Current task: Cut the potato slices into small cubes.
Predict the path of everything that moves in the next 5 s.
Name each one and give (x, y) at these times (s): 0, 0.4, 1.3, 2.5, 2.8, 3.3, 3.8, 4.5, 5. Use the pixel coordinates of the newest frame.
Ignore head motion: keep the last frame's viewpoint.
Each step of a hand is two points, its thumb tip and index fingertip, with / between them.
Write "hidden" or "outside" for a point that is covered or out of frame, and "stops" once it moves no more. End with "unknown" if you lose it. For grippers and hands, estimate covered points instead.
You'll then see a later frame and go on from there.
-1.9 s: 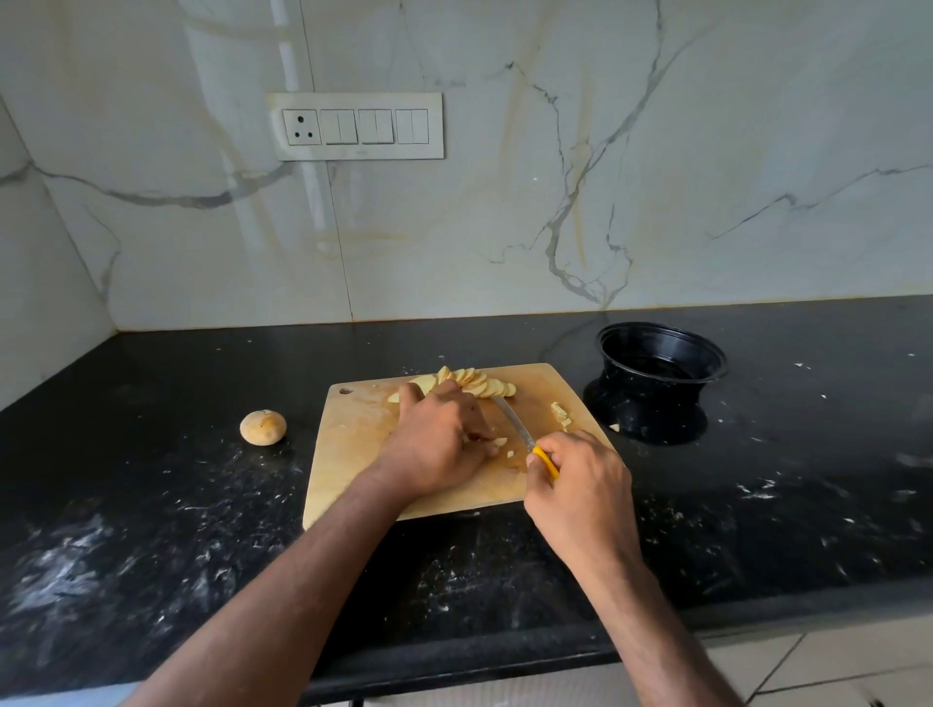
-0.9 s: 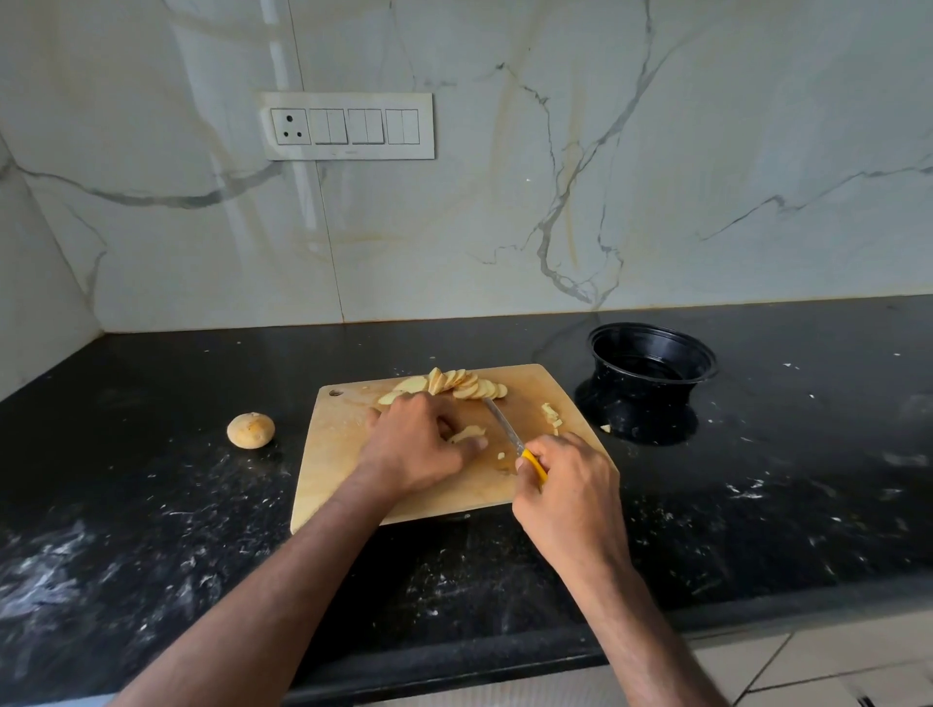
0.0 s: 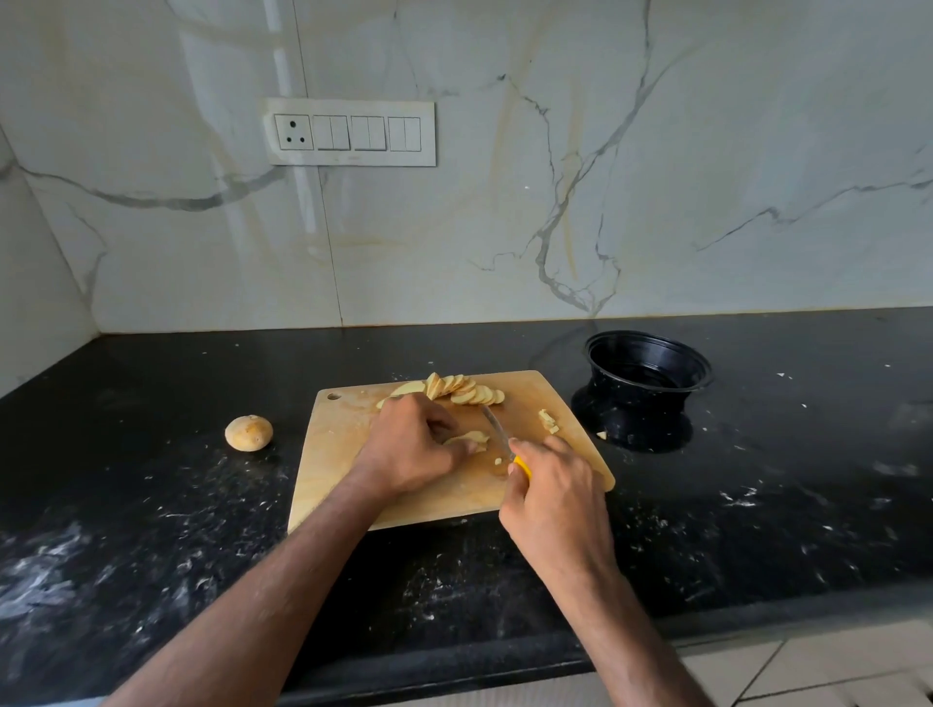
yellow-handled knife: (512, 448) (506, 455) (492, 450) (513, 458) (506, 455) (491, 447) (484, 450) stops
right hand: (512, 464)/(507, 439) (506, 466)/(498, 444) (493, 463)/(487, 441) (518, 478)/(509, 457) (508, 477)/(501, 451) (496, 468)/(491, 446) (487, 468)/(482, 446) (487, 468)/(476, 445) (489, 471)/(475, 454)

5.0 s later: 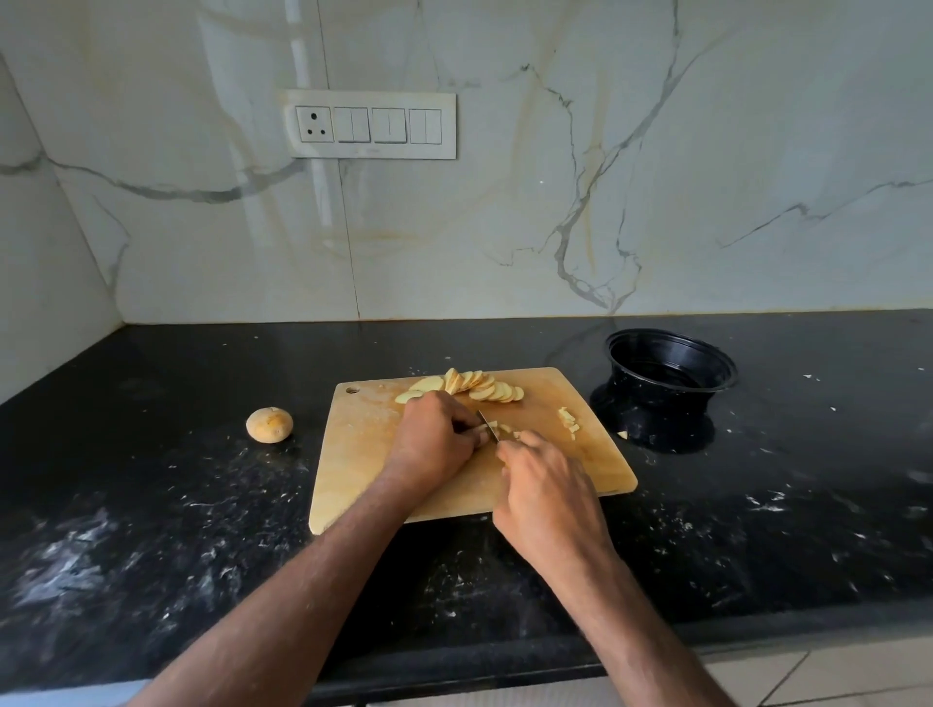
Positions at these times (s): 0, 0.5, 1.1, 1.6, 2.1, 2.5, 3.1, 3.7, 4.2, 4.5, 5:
left hand: (482, 432)/(482, 426) (481, 433)/(474, 420) (476, 434)/(474, 428) (475, 428)/(475, 421) (474, 430)/(472, 427) (472, 430)/(471, 428) (467, 430)/(470, 430) (468, 430)/(471, 433) (465, 426)/(470, 424) (464, 429)/(469, 430) (455, 430)/(466, 432)
right hand: (509, 468)/(495, 451) (513, 465)/(507, 445) (503, 472)/(488, 451) (511, 472)/(495, 451) (502, 462)/(492, 440) (497, 465)/(489, 443) (500, 469)/(484, 446) (501, 461)/(483, 442) (502, 464)/(491, 439) (491, 467)/(483, 445) (491, 460)/(482, 439)

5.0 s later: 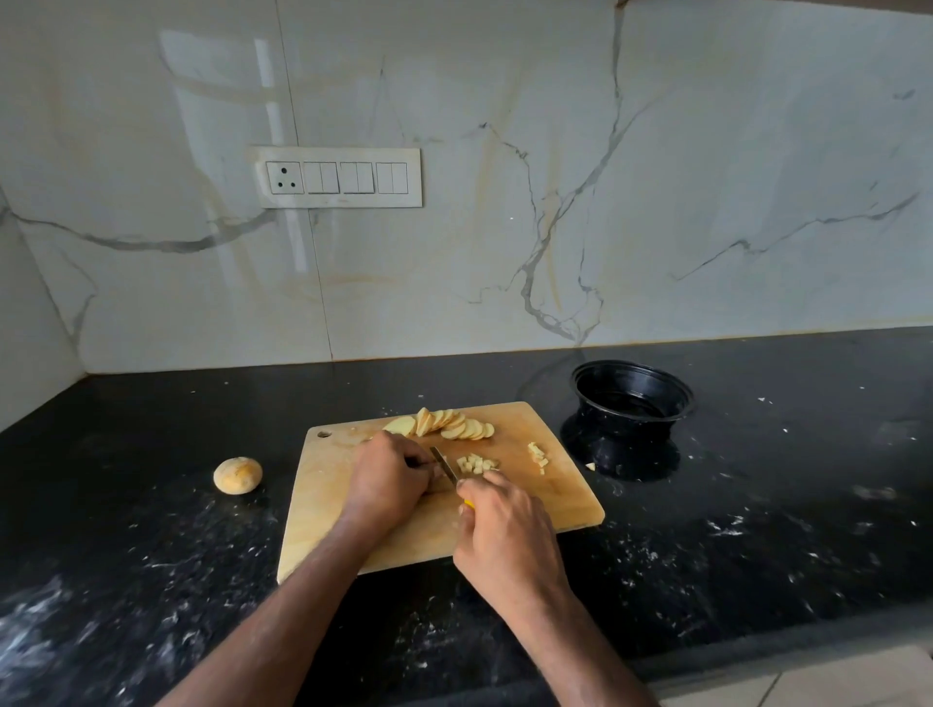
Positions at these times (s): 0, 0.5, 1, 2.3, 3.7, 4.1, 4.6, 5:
yellow-handled knife: (458, 485) (460, 483) (460, 487) (480, 498) (462, 492) (526, 477) (535, 478) (527, 480)
bunch of cut potato strips: (474, 464) (474, 466) (475, 466) (476, 466) (472, 464) (525, 457) stops
left hand: (427, 471)/(437, 472) (429, 469)/(439, 470) (434, 467)/(440, 468) (427, 462)/(435, 458) (408, 430)/(417, 439) (420, 435)/(426, 442) stops
right hand: (462, 500)/(453, 480) (463, 499)/(455, 482) (461, 500)/(455, 480) (487, 517)/(478, 506) (460, 500)/(465, 488) (529, 483)/(531, 476) (536, 486)/(540, 477) (526, 486)/(530, 477)

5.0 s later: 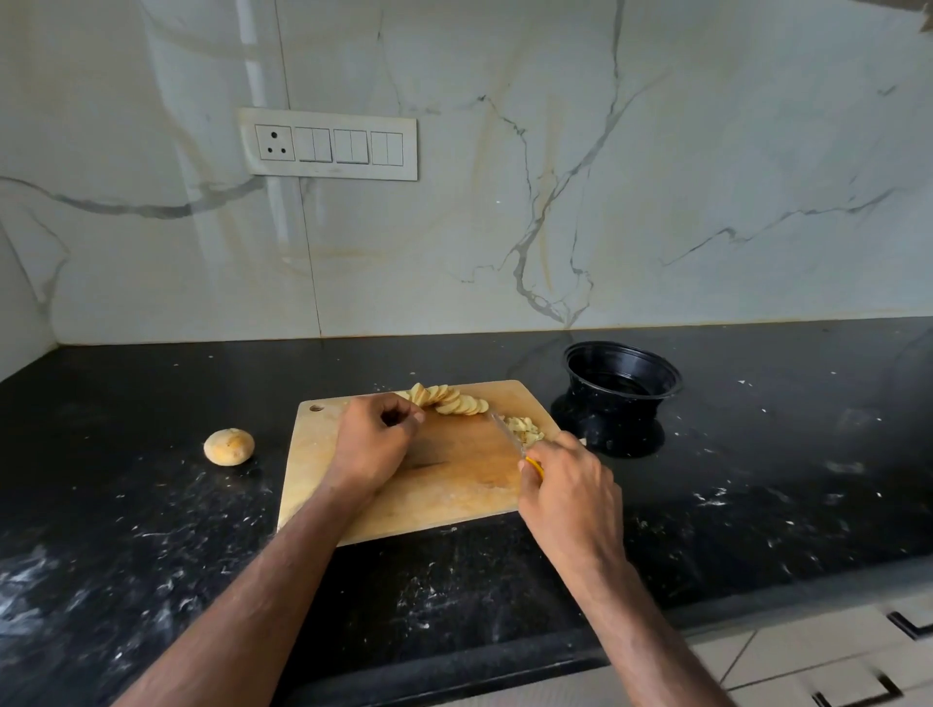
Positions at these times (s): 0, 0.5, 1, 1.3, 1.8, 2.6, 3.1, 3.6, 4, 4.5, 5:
yellow-handled knife: (523, 452) (473, 403) (469, 404) (470, 407) (480, 419) (477, 454) (473, 463) (466, 461) (457, 452) (480, 480) (470, 455)
small stack of round potato slices: hidden (390, 402) (393, 396) (401, 388) (441, 461) (434, 450) (436, 445) stops
left hand: (421, 411)/(428, 416) (373, 403)/(371, 395) (405, 403)/(401, 389) (404, 382)/(402, 377) (420, 454)/(438, 456) (446, 458)/(434, 453) (447, 453)/(441, 431) (453, 450)/(436, 437) (452, 449)/(433, 435) (451, 444)/(438, 428) (450, 452)/(435, 435)
right hand: (523, 457)/(526, 449) (475, 410)/(480, 405) (471, 413)/(474, 407) (473, 417)/(475, 412) (481, 423)/(485, 425) (481, 459)/(476, 440) (471, 465)/(467, 442) (464, 467)/(459, 442) (460, 464)/(453, 443) (485, 497)/(475, 476) (475, 460)/(466, 440)

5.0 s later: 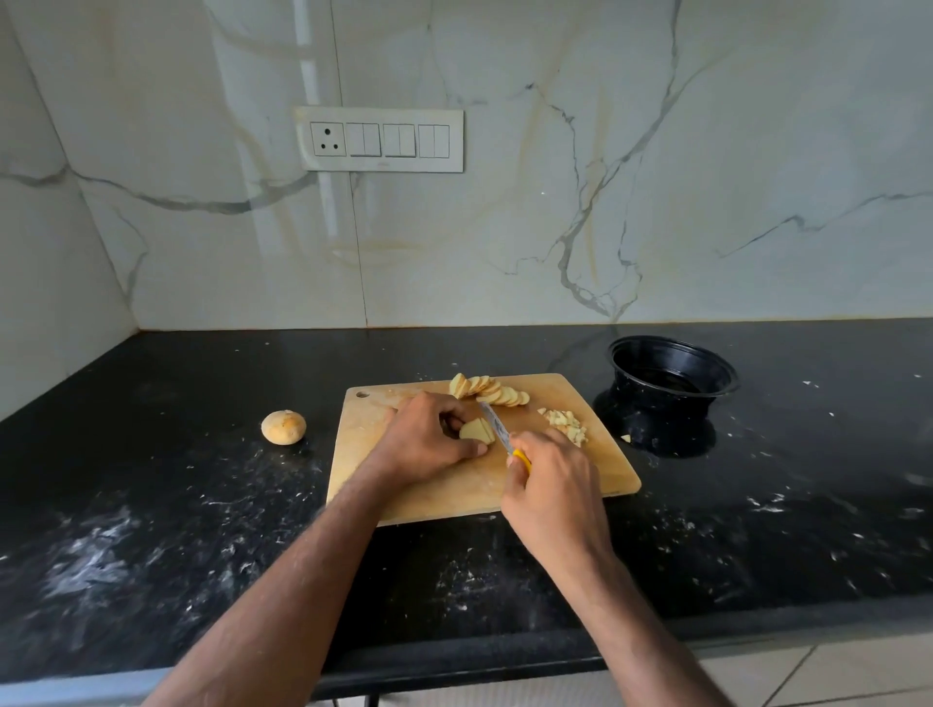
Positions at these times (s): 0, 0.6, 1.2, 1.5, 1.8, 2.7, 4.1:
yellow-handled knife: (510, 446) (500, 447) (497, 446) (490, 439) (506, 463) (497, 455) (497, 448)
right hand: (515, 451)/(506, 431) (500, 462)/(497, 441) (500, 464)/(492, 448) (494, 454)/(484, 438) (512, 479)/(501, 459) (499, 462)/(494, 449) (502, 454)/(495, 441)

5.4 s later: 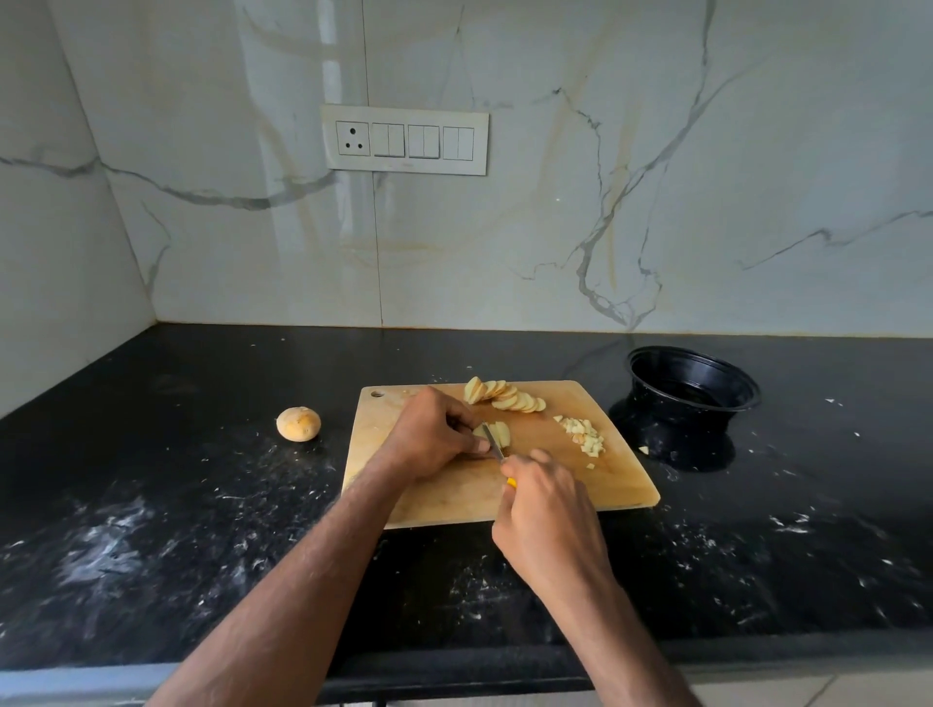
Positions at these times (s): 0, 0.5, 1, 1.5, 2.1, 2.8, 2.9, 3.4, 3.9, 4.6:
yellow-handled knife: (503, 461) (528, 469) (498, 454) (495, 450) (519, 487) (554, 451) (550, 456) (547, 460) (534, 460) (535, 462)
left hand: (491, 449)/(486, 435) (492, 450)/(480, 427) (478, 448)/(478, 439) (478, 444)/(479, 435) (479, 442)/(478, 429) (510, 440)/(483, 435) (507, 442)/(489, 440) (504, 442)/(474, 440) (508, 439)/(485, 435) (465, 446)/(475, 427)
right hand: (507, 479)/(496, 456) (533, 480)/(525, 467) (501, 459)/(496, 440) (501, 466)/(492, 449) (527, 498)/(514, 486) (555, 459)/(552, 451) (552, 465)/(548, 450) (548, 473)/(542, 447) (535, 476)/(530, 447) (537, 470)/(533, 449)

